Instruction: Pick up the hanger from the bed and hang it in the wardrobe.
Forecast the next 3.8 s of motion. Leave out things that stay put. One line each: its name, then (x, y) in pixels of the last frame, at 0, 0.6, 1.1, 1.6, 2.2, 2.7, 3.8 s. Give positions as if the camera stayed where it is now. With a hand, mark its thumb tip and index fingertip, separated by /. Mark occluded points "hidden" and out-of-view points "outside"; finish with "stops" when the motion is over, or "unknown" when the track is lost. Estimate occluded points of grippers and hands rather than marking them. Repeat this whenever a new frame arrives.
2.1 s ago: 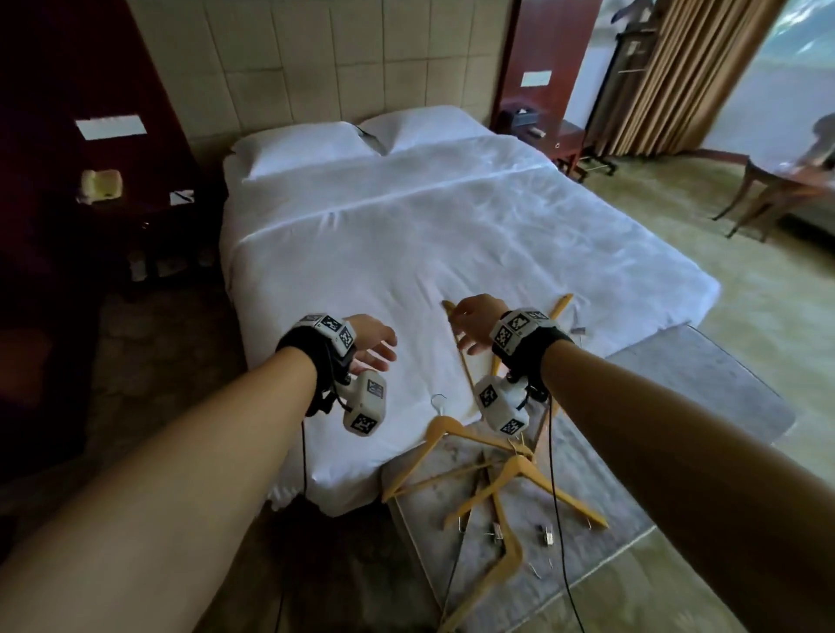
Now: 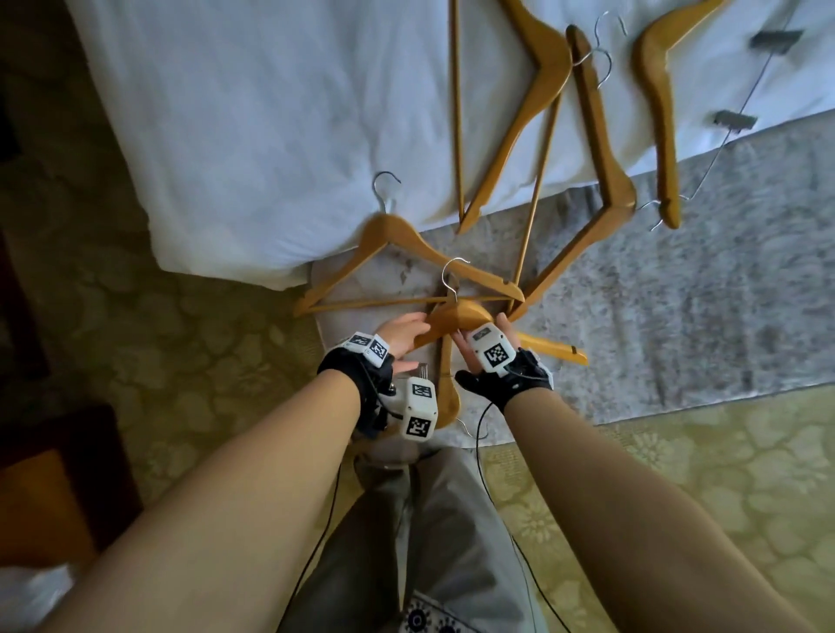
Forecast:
wooden hanger with metal clips: (459, 317) (291, 353) outside hidden hidden hidden hidden
left hand: (430, 327)/(430, 316) (270, 387)/(270, 347) outside unknown

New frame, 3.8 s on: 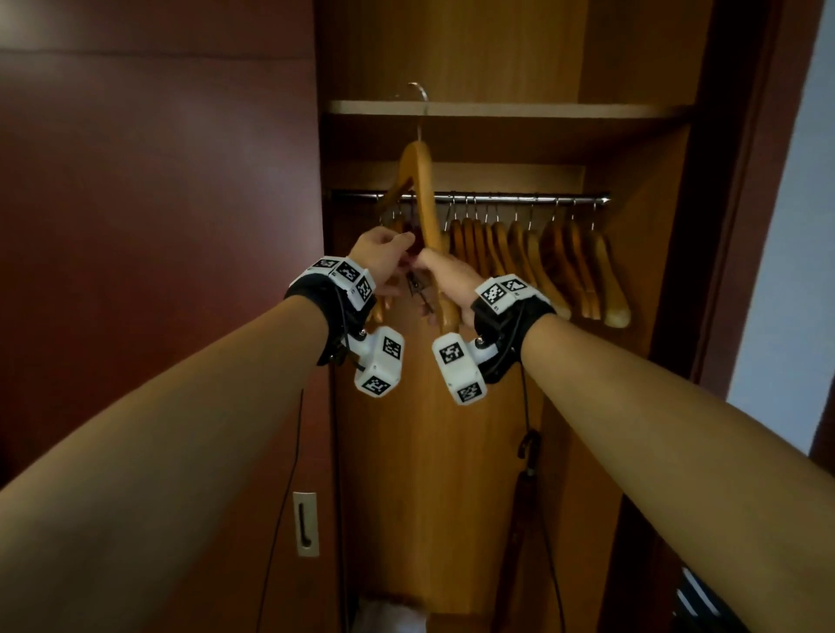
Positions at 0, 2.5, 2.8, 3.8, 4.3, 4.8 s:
wooden hanger with metal clips: (416, 170) (371, 231) (368, 243) (368, 243) (368, 243) hidden
left hand: (412, 232)/(410, 242) (359, 249)/(358, 246) (362, 267)/(355, 256) (432, 285)/(444, 289) (616, 347)/(629, 346) outside
right hand: (416, 264)/(414, 271) (382, 271)/(381, 269) (382, 282)/(378, 290) (463, 302)/(443, 312) (653, 364)/(635, 365) outside

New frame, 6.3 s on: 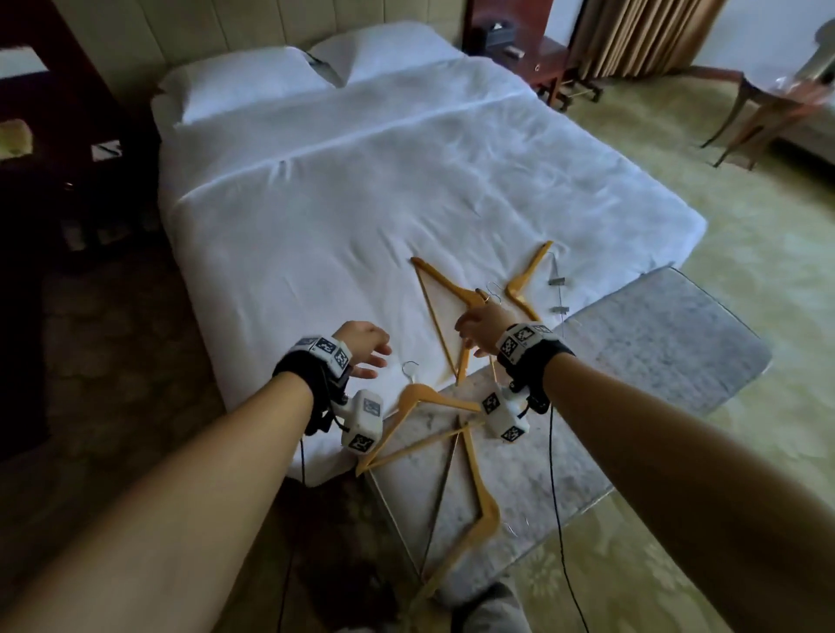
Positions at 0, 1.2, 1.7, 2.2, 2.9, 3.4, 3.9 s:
wooden hanger with crossbar: (417, 395) (419, 390) (413, 407) (362, 407) outside hidden hidden
left hand: (387, 337)/(391, 342) (411, 423)/(405, 423) (411, 428)/(382, 416) (368, 429)/(356, 429) outside unknown
right hand: (465, 327)/(458, 333) (464, 409)/(455, 405) (459, 414)/(452, 410) (408, 401)/(400, 402) outside unknown

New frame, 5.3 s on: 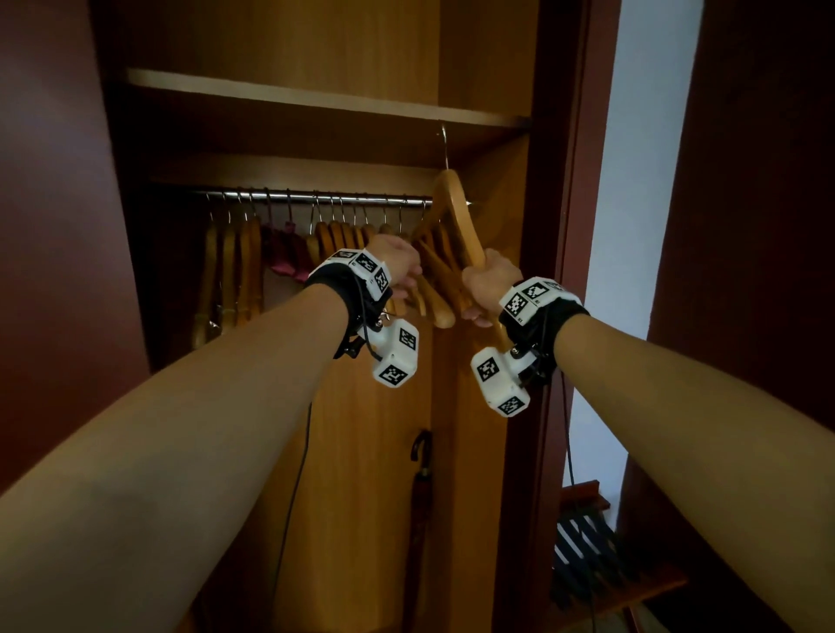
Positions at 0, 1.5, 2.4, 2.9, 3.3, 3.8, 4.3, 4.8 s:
wooden hanger with crossbar: (449, 198) (430, 241) (401, 249) (401, 249) hidden hidden hidden hidden
left hand: (416, 257)/(422, 257) (432, 267)/(429, 257) (430, 289)/(442, 290) (576, 358)/(593, 366) outside unknown
right hand: (466, 273)/(466, 263) (426, 266)/(430, 269) (472, 314)/(471, 324) (611, 377)/(598, 376) outside unknown

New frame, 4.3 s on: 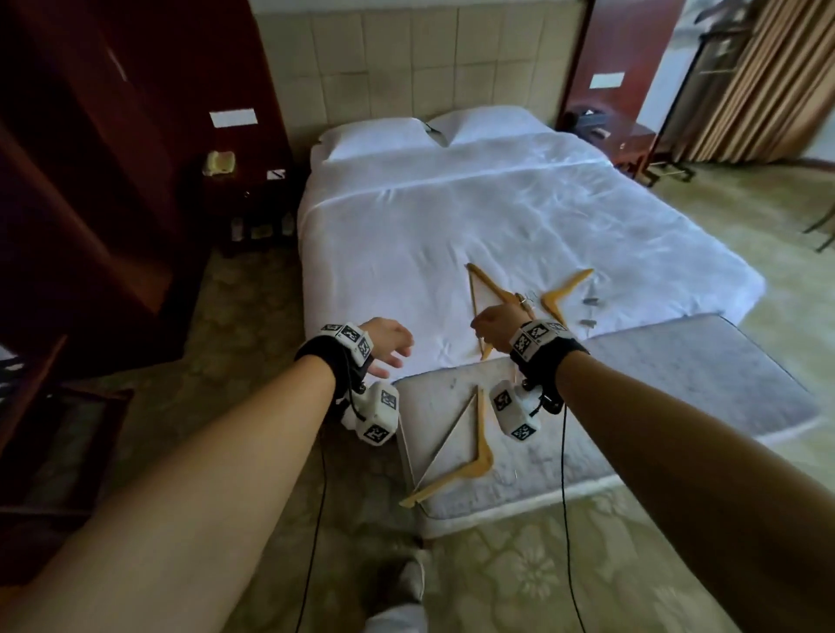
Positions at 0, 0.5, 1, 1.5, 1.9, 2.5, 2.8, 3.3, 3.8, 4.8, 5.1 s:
wooden hanger with crossbar: (480, 462) (480, 462) (480, 462) (480, 462) (488, 456) (493, 391) (470, 311) (364, 168) outside hidden hidden
left hand: (412, 341)/(414, 344) (440, 360)/(446, 359) (430, 402)/(434, 401) (437, 434)/(435, 441) (445, 446)/(445, 450) (454, 405)/(455, 405) (448, 333)/(445, 335) (357, 208)/(306, 202) outside unknown
right hand: (476, 324)/(473, 330) (521, 387)/(514, 391) (507, 454)/(503, 454) (491, 471)/(493, 467) (479, 470)/(478, 467) (475, 419)/(475, 410) (468, 345)/(464, 336) (378, 226)/(370, 217) (10, 164)/outside unknown

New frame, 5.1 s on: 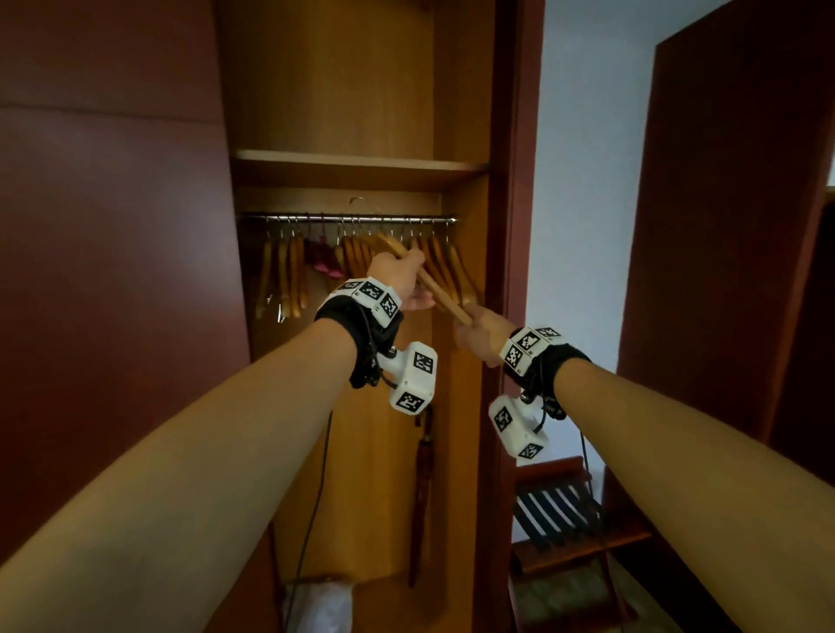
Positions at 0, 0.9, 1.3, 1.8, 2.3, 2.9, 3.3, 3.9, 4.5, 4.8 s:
wooden hanger with crossbar: (395, 248) (378, 226) (357, 214) (373, 204) (413, 214) (401, 242) (394, 242) (384, 248) stops
left hand: (422, 256)/(421, 272) (346, 276)/(340, 274) (339, 257)/(340, 260) (365, 257)/(367, 258) (399, 257)/(397, 258) (399, 263)/(398, 259) (396, 265)/(397, 258) (388, 271)/(391, 261) (392, 276)/(392, 278) (396, 273)/(399, 277)
right hand: (457, 328)/(454, 314) (386, 285)/(382, 285) (367, 261)/(365, 266) (383, 257)/(382, 264) (421, 262)/(417, 269) (410, 268)/(412, 268) (400, 262)/(400, 270) (390, 263)/(396, 253) (393, 288)/(395, 267) (405, 283)/(407, 288)

